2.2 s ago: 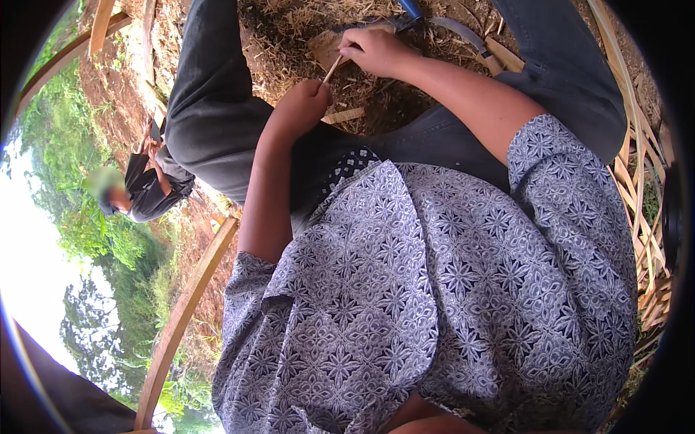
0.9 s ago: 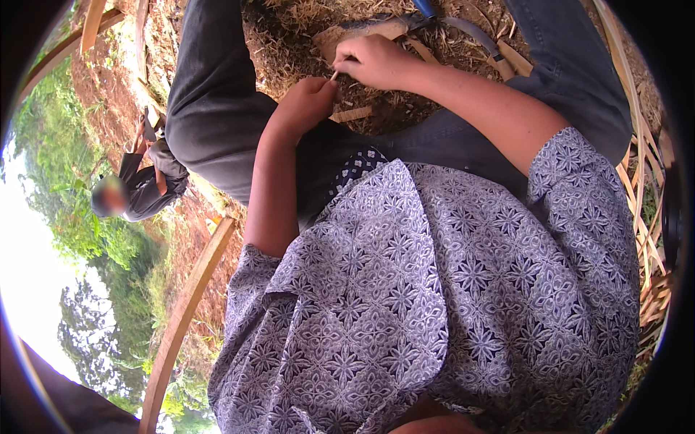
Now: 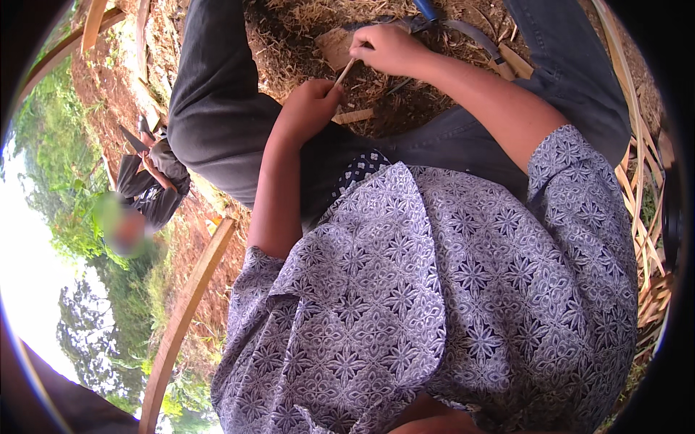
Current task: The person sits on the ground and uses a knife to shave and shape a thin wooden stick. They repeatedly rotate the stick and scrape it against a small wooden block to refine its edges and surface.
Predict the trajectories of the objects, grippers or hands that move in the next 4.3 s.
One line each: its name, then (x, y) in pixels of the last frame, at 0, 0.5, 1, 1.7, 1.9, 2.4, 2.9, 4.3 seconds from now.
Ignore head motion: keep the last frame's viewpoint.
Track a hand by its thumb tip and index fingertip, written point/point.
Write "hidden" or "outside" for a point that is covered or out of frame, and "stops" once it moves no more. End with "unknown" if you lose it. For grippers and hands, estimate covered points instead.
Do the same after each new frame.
thin wooden stick: (336, 86) (329, 75) (334, 78) (340, 73) (335, 72) (334, 73) (332, 72) (321, 87)
folded piece of sandpaper: (363, 46) (355, 37) (359, 39) (359, 44) (351, 50) (362, 32) (360, 31) (359, 27)
left hand: (340, 86)/(338, 101) (331, 78)/(332, 93) (337, 82)/(340, 97) (345, 72)/(351, 88) (341, 71)/(348, 86) (339, 70)/(347, 86) (335, 70)/(343, 86) (324, 70)/(343, 79)
right hand: (349, 53)/(354, 52) (349, 39)/(350, 29) (350, 43)/(354, 37) (344, 47)/(351, 45) (339, 47)/(346, 46) (348, 38)/(352, 34) (351, 37)/(353, 36) (344, 44)/(344, 40)

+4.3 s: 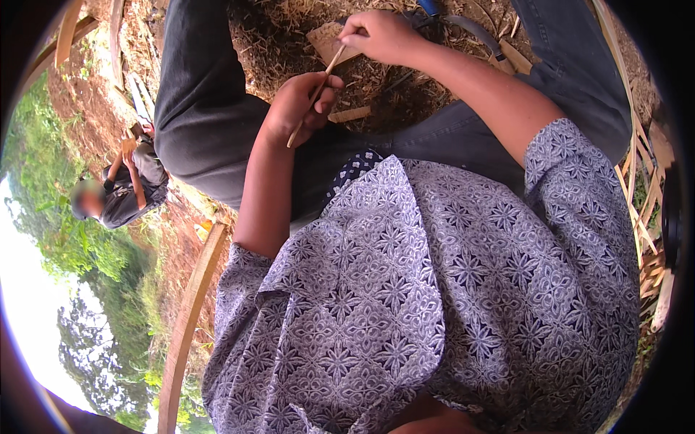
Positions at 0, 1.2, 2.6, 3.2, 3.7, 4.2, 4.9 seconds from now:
thin wooden stick: (318, 91) (324, 91) (327, 92) (329, 91) (329, 91) (326, 93) (310, 73)
folded piece of sandpaper: (356, 34) (346, 52) (348, 58) (352, 45) (356, 35) (356, 35) hidden
left hand: (321, 74)/(340, 83) (329, 74)/(341, 77) (331, 79)/(341, 83) (334, 79)/(340, 86) (332, 79)/(342, 84) (329, 79)/(340, 82) (304, 60)/(329, 58)
right hand: (341, 50)/(342, 45) (337, 54)/(339, 52) (336, 58)/(342, 55) (334, 56)/(345, 54) (335, 52)/(347, 51) (334, 53)/(347, 54) outside

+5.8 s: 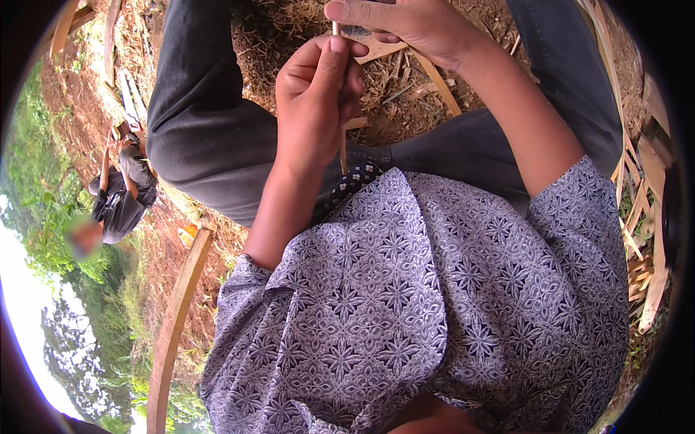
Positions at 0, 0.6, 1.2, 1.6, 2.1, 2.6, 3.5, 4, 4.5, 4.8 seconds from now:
thin wooden stick: (339, 65) (337, 65) (342, 89) (326, 80) (338, 59) (337, 26) (312, 44) (353, 47) (361, 41) (384, 32)
folded piece of sandpaper: (354, 28) (351, 26) (366, 32) (400, 14) (371, 47) (352, 53) (331, 60) (376, 106) (384, 110) (402, 118)
curved knife with wooden handle: (490, 68) (490, 68) (490, 68) (490, 68) (490, 68) (490, 68) outside (423, 45) (426, 37) (443, 23)
left hand: (332, 40)/(361, 50) (348, 39)/(366, 40) (303, 38)/(367, 46) (296, 40)/(354, 42) (340, 40)/(364, 37) (341, 23)/(361, 25) (306, 23)/(340, 21) (355, 42)/(393, 54) (368, 42)/(393, 69) (393, 33)/(414, 69)
right hand: (328, 10)/(330, 19) (325, 8)/outside (330, 3)/(336, 21) outside (363, 19)/(352, 20) outside outside (394, 31)/(401, 52) (403, 25)/(407, 35) (433, 5)/(431, 18)

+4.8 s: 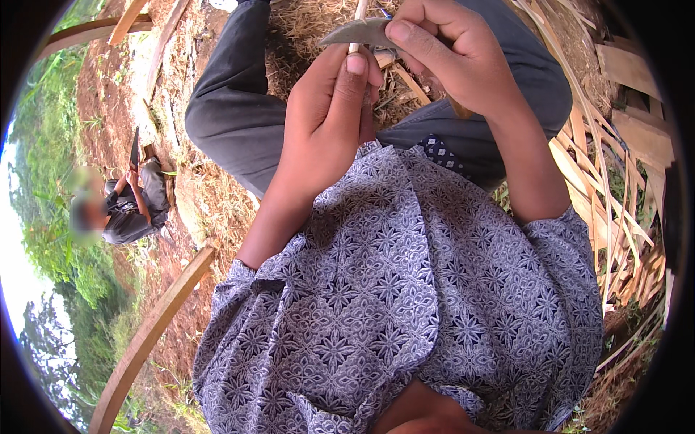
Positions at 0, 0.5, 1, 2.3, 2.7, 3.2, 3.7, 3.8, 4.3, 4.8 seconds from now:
thin wooden stick: (353, 52) (362, 53) (333, 80) (354, 90) (359, 83) (365, 86) (358, 91) (359, 93) (330, 95) (328, 96)
folded piece of sandpaper: (368, 117) (372, 122) (349, 121) (361, 141) (360, 145) (361, 159) (359, 165) (360, 165) (344, 143) (322, 150)
curved knife with wooden handle: (413, 52) (423, 43) (440, 46) (412, 90) (432, 57) (438, 48) (428, 67) (430, 71) (530, 19) (459, 18)
left hand: (357, 51)/(378, 81) (352, 55)/(377, 87) (338, 75)/(357, 96) (354, 85)/(382, 121) (356, 81)/(382, 126) (360, 86)/(383, 138) (354, 94)/(377, 142) (355, 95)/(376, 144) (329, 101)/(346, 143) (317, 93)/(327, 149)
right hand: (389, 31)/(391, 42) outside/(443, 6) (425, 13)/(422, 32) (373, 73)/(379, 85) (395, 32)/(399, 47) (415, 28)/(416, 44) (397, 36)/(390, 63) (396, 38)/(389, 66) outside/(566, 5) outside

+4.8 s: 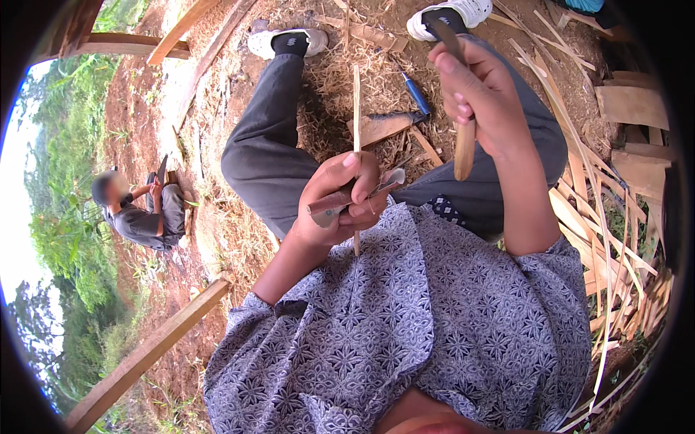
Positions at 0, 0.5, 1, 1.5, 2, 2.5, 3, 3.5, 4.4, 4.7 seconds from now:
thin wooden stick: (357, 154) (371, 150) (365, 138) (377, 143) (344, 127) (353, 128) (357, 146) (389, 152) (407, 153) (406, 153)
folded piece of sandpaper: (350, 199) (371, 200) (381, 197) (381, 218) (365, 181) (375, 152) (398, 133) (411, 122) (419, 122) (412, 130)
curved knife with wooden handle: (462, 92) (418, 102) (421, 131) (438, 114) (438, 121) (433, 115) stops
left hand: (348, 151)/(353, 198) (366, 147)/(385, 187) (368, 140)/(383, 168) (377, 147)/(390, 184) (349, 131)/(373, 147) (360, 128)/(378, 132) (371, 136)/(369, 145) (391, 152)/(387, 162) (411, 149)/(408, 163) (412, 149)/(409, 164)
right hand: (442, 59)/(428, 61) (373, 83)/(378, 94) (390, 107)/(389, 125) (419, 96)/(417, 102) (412, 80)/(409, 101) (383, 112)/(374, 125) (422, 96)/(416, 100) (414, 126)/(416, 122) (422, 126)/(423, 124) (419, 134)/(417, 131)

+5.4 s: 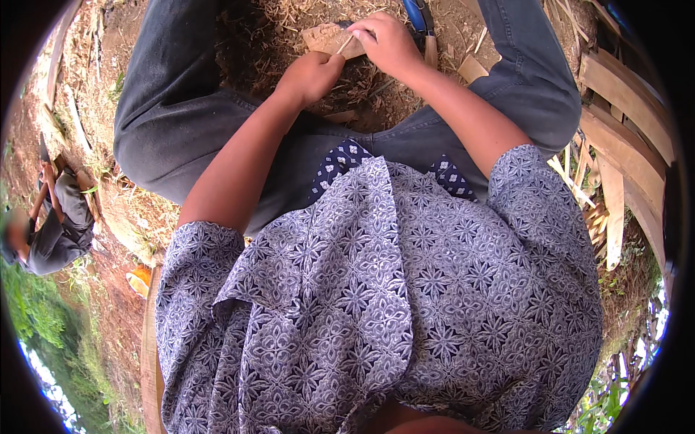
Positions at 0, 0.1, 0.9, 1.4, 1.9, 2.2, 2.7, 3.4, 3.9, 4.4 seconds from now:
thin wooden stick: (331, 65) (330, 66) (328, 67) (327, 66) (324, 68) (319, 73) (326, 70) stops
folded piece of sandpaper: (367, 35) (358, 44) (370, 29) (367, 35) (391, 26) (377, 67) stops
curved knife with wooden handle: (430, 34) (430, 34) (430, 34) (430, 34) (430, 34) (430, 34) (427, 38) (438, 50) (394, 85) (392, 80)
left hand: (339, 59)/(330, 75) (340, 59)/(331, 75) (337, 58)/(329, 74) (335, 55)/(329, 75) (332, 54)/(327, 74) (334, 50)/(325, 69) (337, 56)/(335, 76) (344, 51)/(338, 65) stops
right hand: (352, 37)/(349, 33) (354, 35)/(351, 31) (353, 34)/(349, 31) (350, 39)/(346, 35) (374, 28)/(373, 24) (402, 33)/(406, 27) (426, 29)/(436, 23) (434, 20)/(429, 13) (372, 50)/(371, 43) (370, 48)/(371, 43)

